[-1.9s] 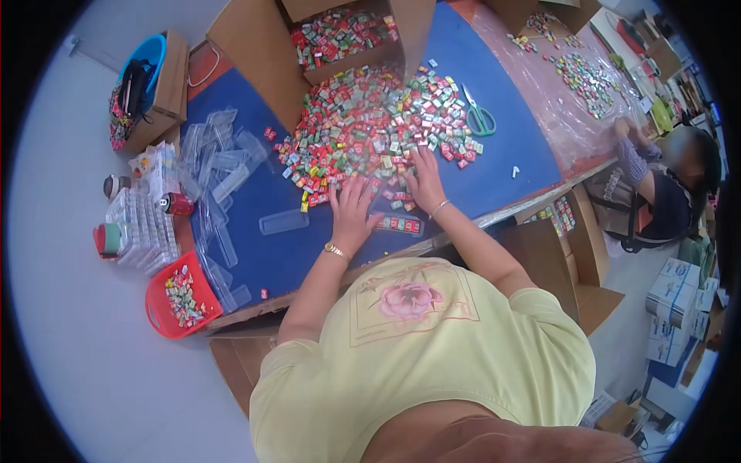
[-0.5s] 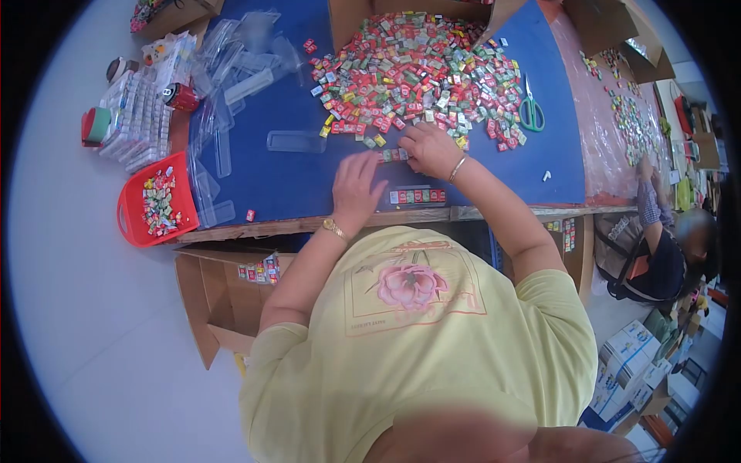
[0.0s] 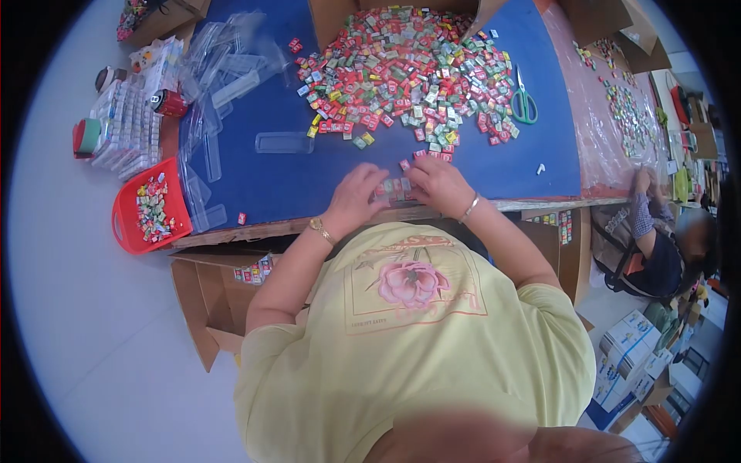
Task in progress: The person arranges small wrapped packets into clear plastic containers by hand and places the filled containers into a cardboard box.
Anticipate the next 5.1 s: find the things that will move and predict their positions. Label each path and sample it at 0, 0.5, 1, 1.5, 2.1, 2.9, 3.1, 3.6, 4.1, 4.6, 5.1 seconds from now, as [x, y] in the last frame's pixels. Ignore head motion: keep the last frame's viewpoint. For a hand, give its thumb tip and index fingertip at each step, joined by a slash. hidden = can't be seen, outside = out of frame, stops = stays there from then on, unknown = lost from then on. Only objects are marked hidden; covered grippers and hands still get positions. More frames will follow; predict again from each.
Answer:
clear plastic container: [396, 185] [417, 192] [411, 194] stops
clear plastic container: [285, 142] [285, 142] [283, 145] [327, 176] [409, 167] [417, 173] stops
row of small wrapped packets: hidden hidden hidden hidden hidden [403, 157] [406, 157] [410, 149] [418, 154] [417, 148] [418, 146]
left hand: [382, 203]/[384, 174] [394, 204]/[400, 185] [296, 149]/[292, 131] [343, 183]/[342, 168] [404, 173]/[405, 167] [392, 162]/[392, 149] [396, 165]/[396, 152] [402, 161]/[401, 146] [411, 163]/[417, 145] [410, 158]/[412, 141] [404, 159]/[408, 140]
right hand: [417, 190]/[412, 179] [418, 162]/[412, 150] [383, 152]/[373, 147] [364, 145]/[353, 142] [440, 142]/[438, 134] [422, 149]/[422, 141] [423, 160]/[426, 154] [422, 141]/[423, 135] [428, 157]/[433, 150] [435, 138]/[441, 133] [431, 152]/[436, 143]

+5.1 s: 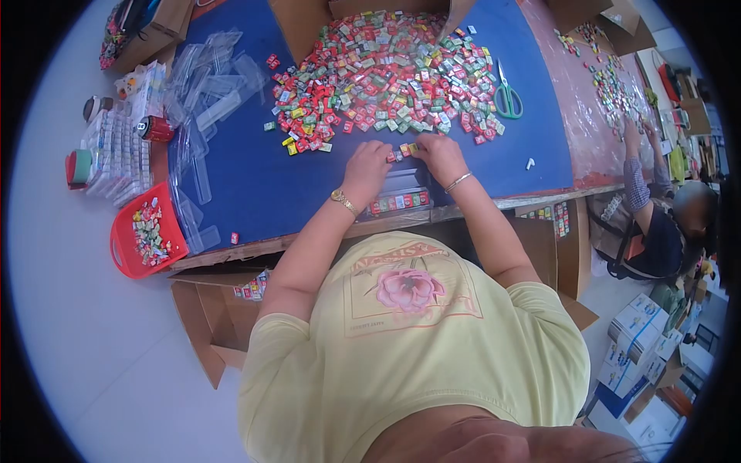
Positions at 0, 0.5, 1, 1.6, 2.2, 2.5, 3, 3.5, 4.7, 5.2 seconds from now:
clear plastic container: [397, 181] [397, 181] [397, 181] [397, 181] [397, 181] [397, 181] [397, 181] [402, 182] [398, 203] [396, 201]
row of small wrapped packets: [402, 153] [404, 150] [401, 151] [411, 151] [401, 153] [389, 154] [395, 158] [402, 181] [398, 203] [396, 201]
left hand: [388, 167]/[390, 147] [391, 165]/[391, 142] [389, 163]/[394, 149] [409, 160]/[409, 144] [391, 164]/[392, 147] [365, 169]/[366, 147] [381, 169]/[387, 154] [376, 189]/[379, 174] [376, 218]/[381, 194] [305, 167]/[293, 152]
right hand: [415, 157]/[419, 148] [426, 156]/[423, 141] [414, 162]/[404, 144] [433, 155]/[429, 140] [413, 161]/[412, 145] [416, 166]/[407, 142] [405, 165]/[396, 150] [427, 175]/[425, 164] [420, 208]/[418, 196] [422, 175]/[421, 160]

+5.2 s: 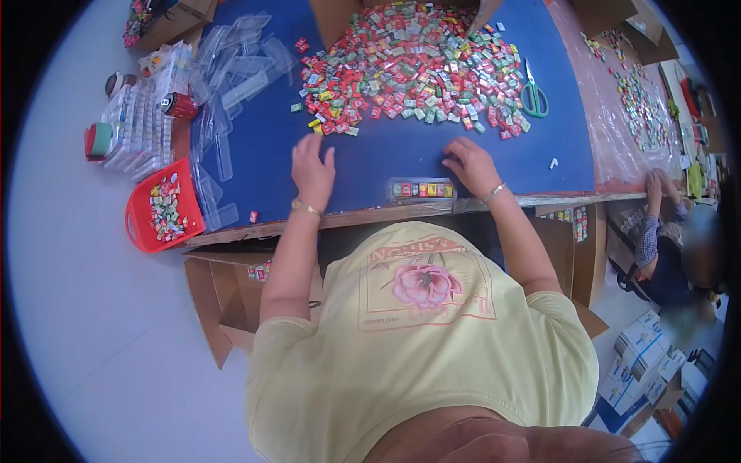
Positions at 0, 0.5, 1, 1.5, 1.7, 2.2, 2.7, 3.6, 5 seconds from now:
clear plastic container: hidden hidden [243, 68] [340, 173] [322, 187] stops
row of small wrapped packets: hidden hidden hidden hidden hidden [352, 138] [352, 149] stops
left hand: [330, 150]/[319, 134] [318, 123]/[308, 114] [268, 88]/[266, 82] [356, 180]/[356, 168] [354, 158]/[349, 147] [349, 153]/[343, 137] [347, 158]/[342, 140] [342, 142]/[340, 131] [331, 173]/[326, 154]
right hand: [447, 166]/[447, 151] [366, 129]/[357, 115] [404, 137]/[400, 124] [376, 136]/[369, 126] [385, 141]/[378, 132] [361, 141]/[356, 130] [359, 152]/[357, 138] [374, 126]/[370, 116] [394, 136]/[393, 126]

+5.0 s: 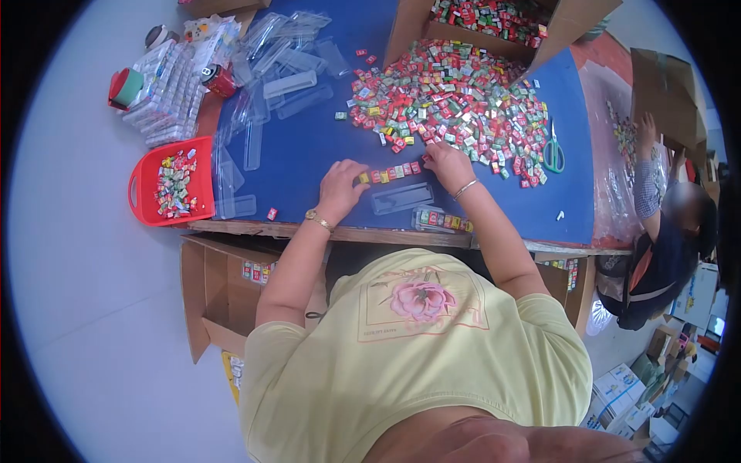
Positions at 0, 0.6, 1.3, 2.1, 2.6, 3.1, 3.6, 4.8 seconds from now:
clear plastic container: [402, 199] [402, 199] [409, 187] [403, 184] [439, 218] [444, 223] stops
clear plastic container: [304, 102] [304, 102] [304, 102] [304, 102] [304, 102] [304, 102] [303, 112] [395, 195]
row of small wrapped packets: [390, 174] [392, 174] [405, 188] [401, 185] [437, 218] [444, 225] stops
left hand: [364, 187]/[364, 168] [380, 183]/[382, 168] [388, 206]/[390, 193] [385, 198]/[384, 181] [421, 231]/[428, 205] [322, 149]/[317, 138] [300, 129]/[298, 127] [372, 164]/[371, 150]
right hand: [429, 165]/[430, 156] [410, 175]/[405, 167] [427, 188]/[427, 184] [418, 187]/[415, 177] [460, 229]/[458, 214] [450, 193]/[453, 180] [438, 180]/[442, 169] [410, 159]/[411, 145]

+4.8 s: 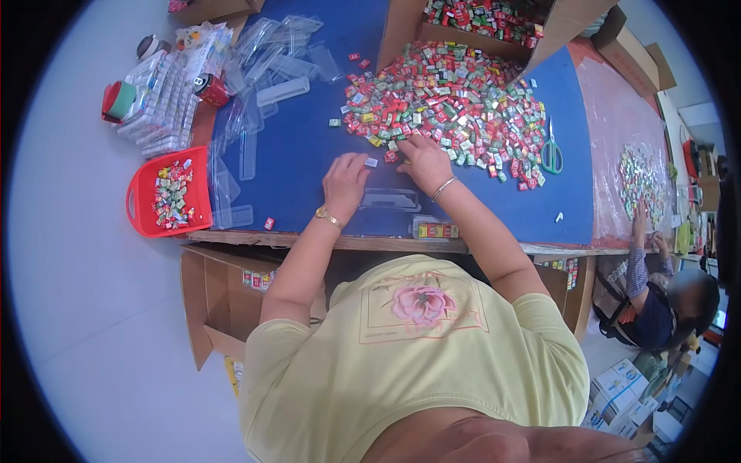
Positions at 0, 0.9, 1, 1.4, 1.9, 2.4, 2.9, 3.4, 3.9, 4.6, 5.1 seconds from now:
clear plastic container: [389, 199] [389, 199] [389, 199] [389, 199] [389, 199] [389, 199] [389, 199] [389, 199] [389, 199] [381, 197] [448, 212]
row of small wrapped packets: hidden [383, 174] [384, 175] [389, 174] [392, 173] [386, 175] [391, 173] [395, 172] [394, 188] [381, 197] [448, 213]
left hand: [367, 171]/[365, 158] [377, 185]/[377, 169] [380, 185]/[379, 169] [387, 184]/[386, 167] [384, 158]/[384, 149] [374, 186]/[364, 173] [381, 186]/[381, 166] [384, 184]/[387, 166] [378, 199]/[384, 183] [370, 206]/[368, 188] [262, 162]/[245, 156]
right hand: [405, 165]/[406, 151] [395, 179]/[392, 166] [405, 175]/[401, 160] [407, 173]/[406, 163] [408, 170]/[412, 163] [417, 169]/[416, 161] [415, 175]/[410, 158] [430, 160]/[428, 150] [411, 195]/[407, 183] [400, 199]/[398, 188] [466, 225]/[467, 215]

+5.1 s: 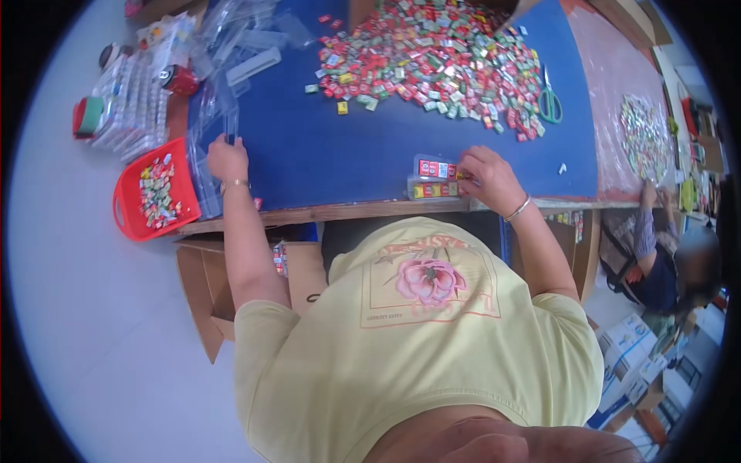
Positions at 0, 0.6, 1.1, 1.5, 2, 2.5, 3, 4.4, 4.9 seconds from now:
green-handled scissors: [549, 100] [549, 100] [549, 100] [549, 100] [548, 95] [388, 96] [315, 10] [318, 22] [318, 22]
clear plastic container: [443, 169] [440, 189] stops
clear plastic container: [230, 125] [397, 145] [395, 157] stops
row of small wrapped packets: [443, 170] [443, 191] stops
row of small wrapped packets: hidden hidden [363, 115] [388, 117] [396, 128] stops
left hand: [241, 142]/[222, 139] [381, 150]/[381, 129] [366, 121]/[361, 108] [385, 123]/[381, 112] [384, 129]/[379, 116] [397, 137]/[394, 122] [397, 135]/[393, 122] [400, 145]/[396, 127] [392, 144]/[388, 125]
right hand: [465, 182]/[465, 171] [458, 180]/[459, 167] [388, 108]/[386, 98] [457, 89]/[456, 78] [544, 104]/[554, 99] [398, 103]/[389, 90] [319, 21]/[316, 13] [412, 138]/[409, 126] [424, 133]/[425, 125]

